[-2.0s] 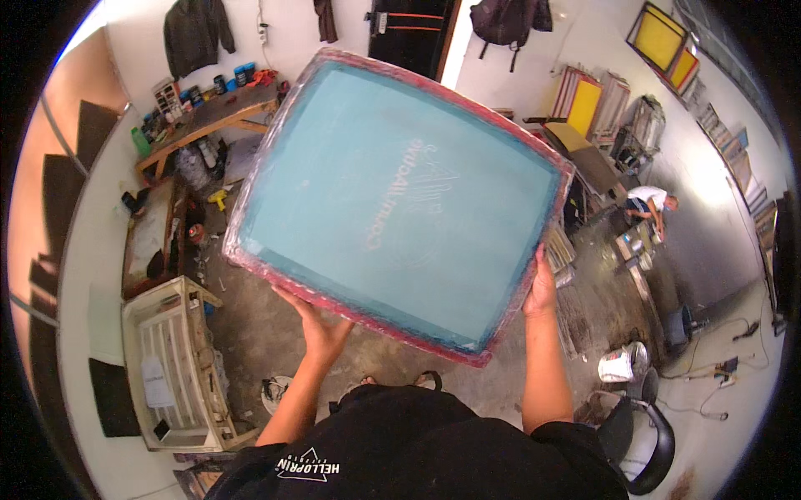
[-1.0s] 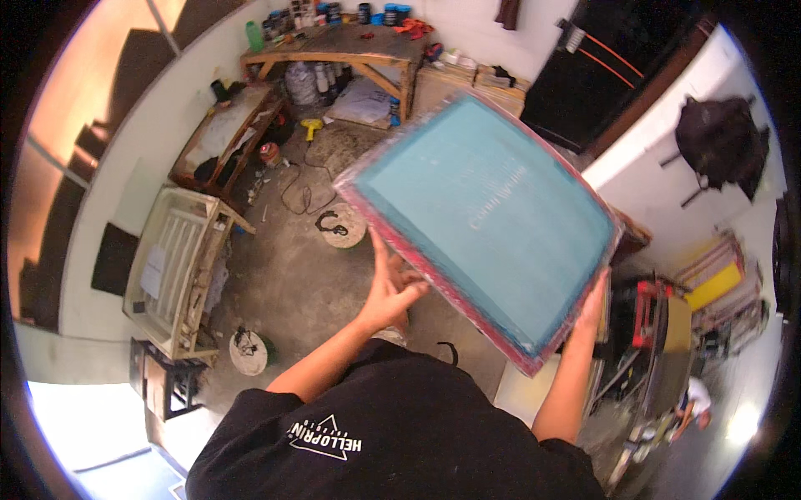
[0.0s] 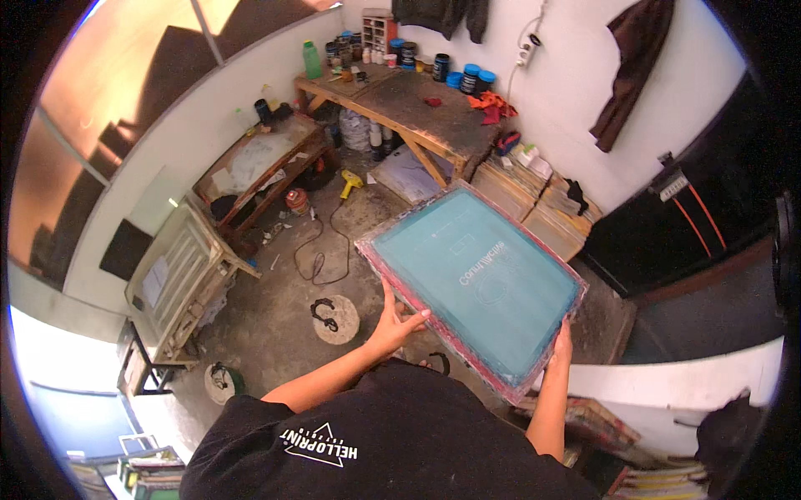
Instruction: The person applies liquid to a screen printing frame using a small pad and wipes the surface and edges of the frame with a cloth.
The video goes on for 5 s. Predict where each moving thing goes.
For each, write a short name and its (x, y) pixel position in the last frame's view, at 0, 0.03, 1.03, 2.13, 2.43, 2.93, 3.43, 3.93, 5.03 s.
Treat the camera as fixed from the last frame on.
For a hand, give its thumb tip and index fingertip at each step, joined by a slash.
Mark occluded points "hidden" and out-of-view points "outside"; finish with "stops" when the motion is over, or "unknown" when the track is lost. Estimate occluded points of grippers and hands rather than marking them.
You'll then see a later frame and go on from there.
red-framed blue printing screen: (476, 285) (474, 279) (428, 157) (431, 142) (431, 140) stops
small brown jar of green liquid: (347, 76) (347, 76) (347, 76) (347, 76) (347, 76) (347, 76) (347, 83) (333, 80) (322, 93)
left hand: (427, 311)/(385, 277) (426, 302)/(383, 271) (398, 153)/(369, 146) (408, 135)/(382, 148) (409, 135)/(386, 151) (390, 141)/(387, 157) (332, 191)/(338, 202) (339, 90)/(323, 84) (333, 100)/(318, 98)
right hand: (566, 314)/(555, 308) (565, 303)/(553, 299) (495, 163)/(488, 172) (487, 151)/(490, 167) (472, 140)/(488, 146) (363, 91)/(369, 81) (342, 89)/(352, 82) (333, 88)/(336, 82) (355, 85)/(364, 82)

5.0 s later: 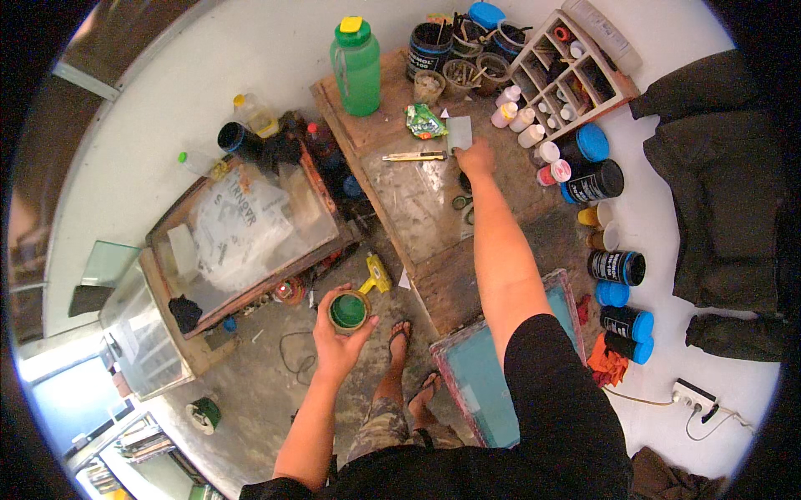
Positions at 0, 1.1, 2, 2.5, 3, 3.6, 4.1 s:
small brown jar of green liquid: (348, 311) (441, 405) (567, 443) (595, 403) (601, 392) (591, 393) (590, 389)
small white card pad: (459, 134) (466, 446) (546, 463) (579, 446) (592, 427) (594, 407) (591, 404)
left hand: (373, 319)/(337, 290) (450, 410)/(440, 384) (551, 440)/(576, 428) (580, 395)/(607, 390) (587, 381)/(612, 381) (577, 383)/(602, 382) (574, 384)/(599, 375)
right hand: (450, 148)/(471, 144) (463, 446)/(474, 429) (542, 463)/(552, 454) (575, 447)/(584, 439) (589, 429)/(597, 423) (590, 412)/(597, 405) (588, 408)/(594, 402)

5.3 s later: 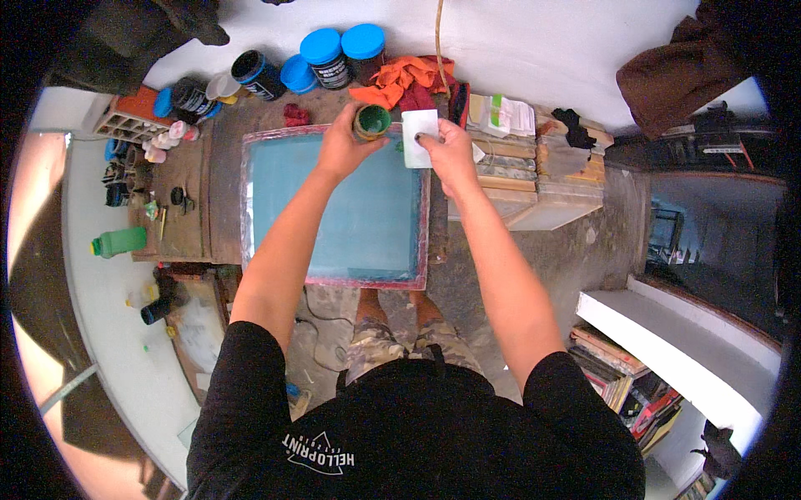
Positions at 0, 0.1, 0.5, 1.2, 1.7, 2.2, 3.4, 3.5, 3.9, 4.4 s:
small brown jar of green liquid: (370, 122) (371, 122) (376, 125) (314, 137) (182, 226) (168, 227) stops
small white card pad: (419, 137) (416, 142) (413, 144) (423, 131) (437, 139) (434, 157) (437, 164) (442, 164) (454, 184) (487, 219)
left hand: (384, 140)/(367, 106) (387, 140)/(369, 107) (390, 141)/(373, 109) (335, 149)/(300, 127) (194, 217)/(177, 230) (180, 215)/(165, 230) (175, 222)/(157, 213) (175, 221)/(153, 215) (246, 209)/(217, 196) (327, 196)/(298, 164)
right hand: (419, 138)/(418, 127) (415, 141)/(412, 131) (410, 142)/(409, 131) (427, 136)/(424, 121) (440, 139)/(441, 124) (436, 156)/(441, 142) (443, 166)/(446, 152) (445, 170)/(448, 154) (457, 189)/(459, 171) (494, 223)/(498, 207)

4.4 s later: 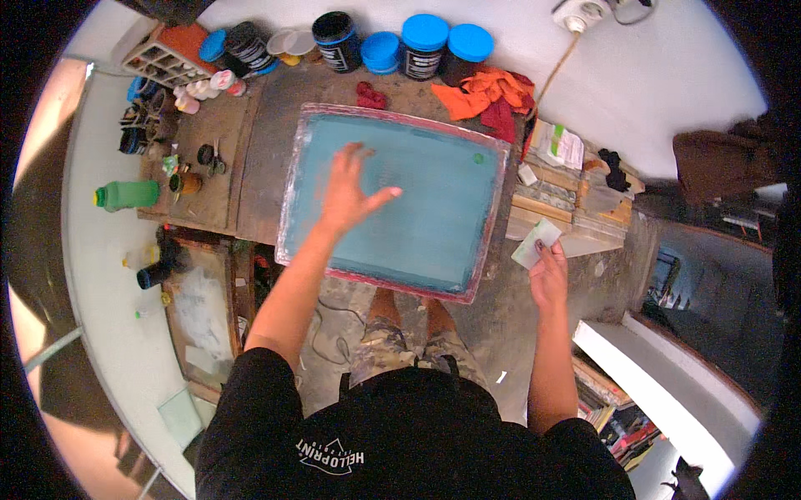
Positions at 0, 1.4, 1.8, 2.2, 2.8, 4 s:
small white card pad: (536, 244) (497, 169) (479, 155) (477, 156) (453, 160) (434, 193)
left hand: (396, 194)/(368, 152) (408, 316)/(396, 309) (387, 291)/(367, 286) (385, 290)/(368, 279) (381, 290)/(376, 279) (381, 291)/(379, 281)
right hand: (543, 250)/(547, 235) (507, 176)/(507, 164) (494, 159)/(486, 151) (492, 162)/(482, 154) (462, 165)/(457, 152) (453, 198)/(440, 190)

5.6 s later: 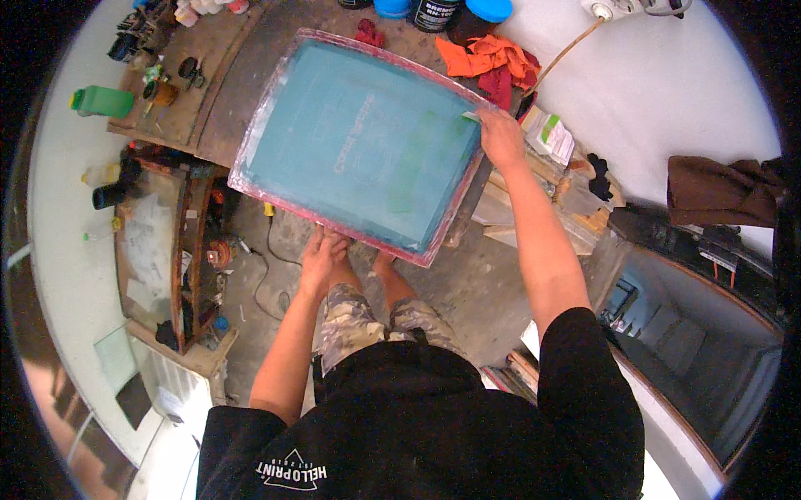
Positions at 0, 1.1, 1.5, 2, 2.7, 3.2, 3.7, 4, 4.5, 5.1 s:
small white card pad: (472, 116) (439, 232) (424, 217) (345, 196) (258, 175) (423, 251) (459, 213) (446, 227) (430, 228) (491, 117)
left hand: (332, 236)/(325, 224) (285, 228)/(280, 218) (238, 192)/(232, 175) (228, 190)/(230, 174) (228, 192)/(229, 177) (224, 185)/(228, 175) (223, 182)/(224, 173) (224, 181)/(223, 172) (226, 181)/(225, 172) (225, 187)/(220, 179)
right hand: (487, 122)/(481, 113) (439, 244)/(444, 237) (415, 227)/(426, 222) (339, 211)/(348, 201) (260, 184)/(264, 177) (419, 250)/(425, 241) (463, 227)/(467, 217) (448, 240)/(448, 228) (430, 226)/(437, 220) (493, 115)/(499, 116)

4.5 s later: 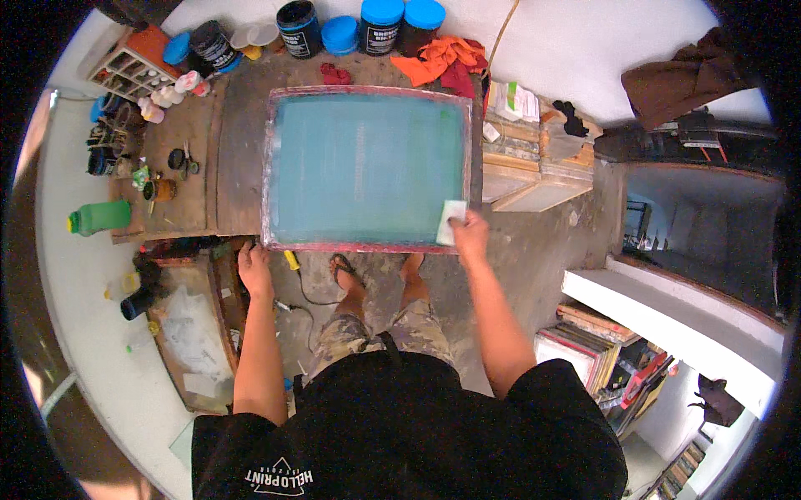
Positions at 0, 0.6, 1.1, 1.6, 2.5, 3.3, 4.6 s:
small white card pad: (451, 221) (463, 108) (462, 105) (444, 100) (388, 90) (303, 83) (280, 147)
left hand: (255, 247)/(249, 240) (257, 252)/(248, 247) (256, 251)/(250, 246) (257, 253)/(252, 246) (265, 250)/(262, 240) (271, 253)/(267, 242) (272, 250)/(265, 238)
right hand: (450, 220)/(453, 212) (464, 105)/(469, 104) (466, 101)/(468, 99) (447, 98)/(450, 96) (384, 84)/(392, 78) (297, 81)/(305, 72) (287, 144)/(285, 139)

